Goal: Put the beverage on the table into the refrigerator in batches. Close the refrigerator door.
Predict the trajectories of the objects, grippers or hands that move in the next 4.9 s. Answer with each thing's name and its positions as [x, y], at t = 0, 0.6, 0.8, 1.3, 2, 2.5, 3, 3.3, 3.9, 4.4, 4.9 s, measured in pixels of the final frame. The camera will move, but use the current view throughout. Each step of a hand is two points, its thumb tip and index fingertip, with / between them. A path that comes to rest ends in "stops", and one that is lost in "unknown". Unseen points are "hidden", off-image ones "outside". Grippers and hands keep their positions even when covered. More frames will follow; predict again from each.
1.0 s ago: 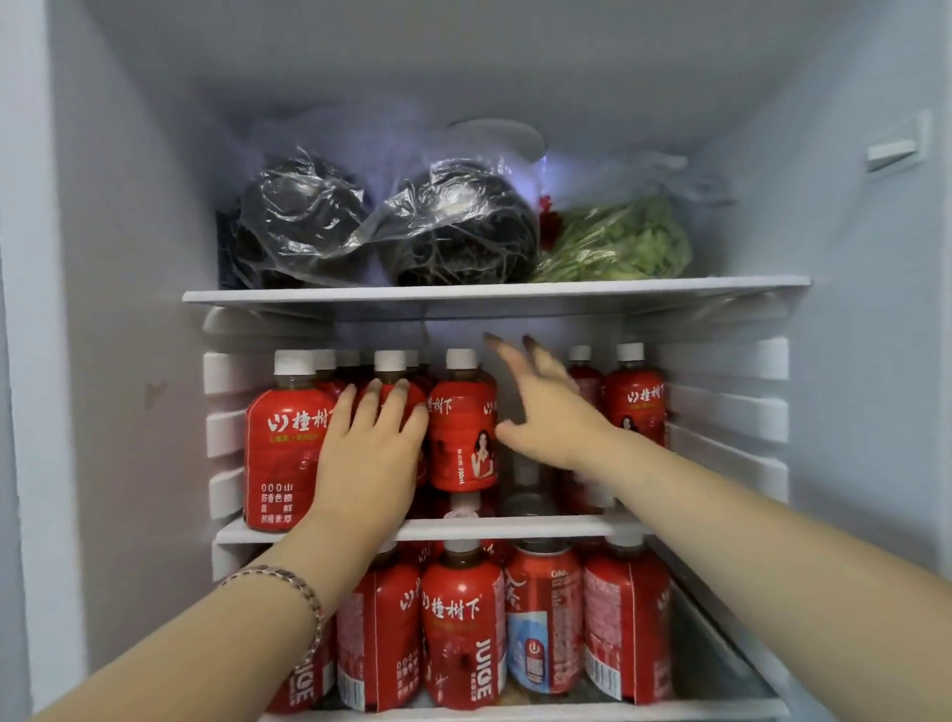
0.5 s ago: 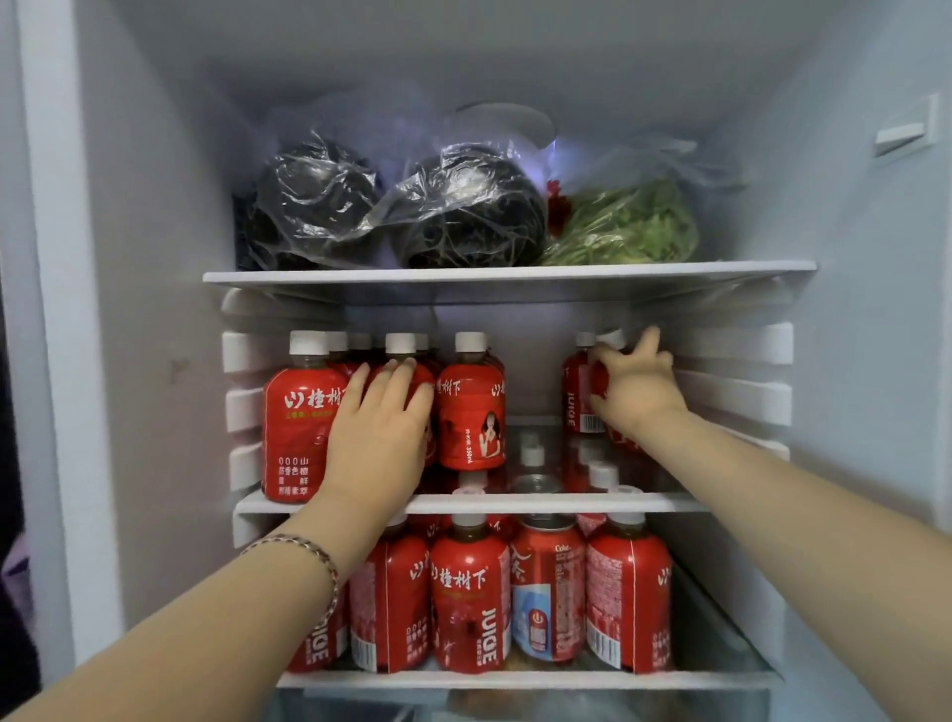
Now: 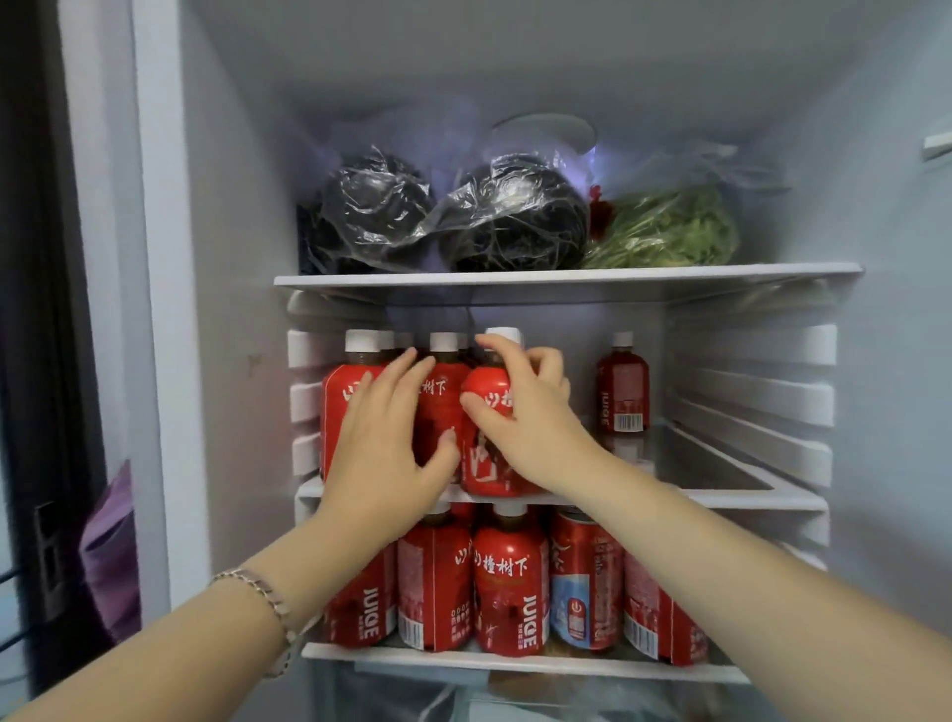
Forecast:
red juice bottle with white cap: [498, 420] [432, 416] [439, 411] [435, 408] [431, 415] stops
red juice bottle with white cap: [623, 387] [623, 387] [620, 388] [606, 393] [504, 419] [504, 414] [514, 415] stops
left hand: [454, 425]/[434, 347] [463, 447]/[464, 384] [470, 431]/[465, 378] [465, 430]/[461, 377] [441, 413]/[331, 362] [440, 416]/[341, 365] [486, 617]/[459, 656] outside unknown
right hand: [465, 395]/[469, 336] [595, 370]/[596, 374] [604, 384]/[604, 345] [585, 396]/[584, 357] [470, 386]/[525, 335] [469, 409]/[531, 392] [620, 600]/[629, 602] outside unknown

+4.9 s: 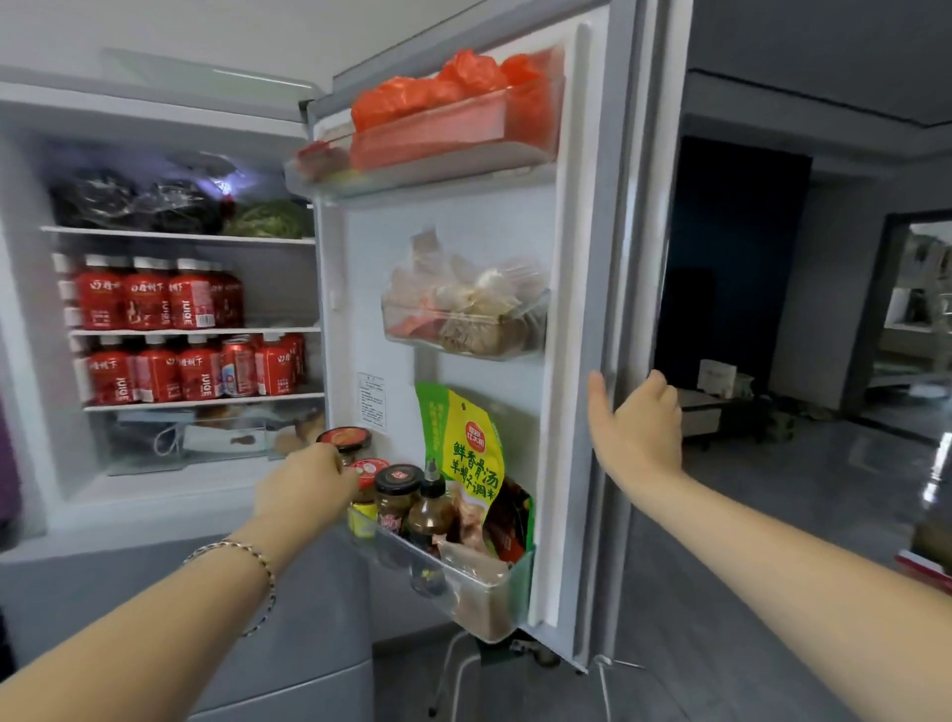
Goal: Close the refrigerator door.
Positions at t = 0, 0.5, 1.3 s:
grey refrigerator door: [476, 335] [225, 411] [98, 331]
left hand: [344, 463]/[333, 479] [26, 508]/[28, 525] outside
right hand: [593, 373]/[652, 367] [258, 528]/[250, 451] outside

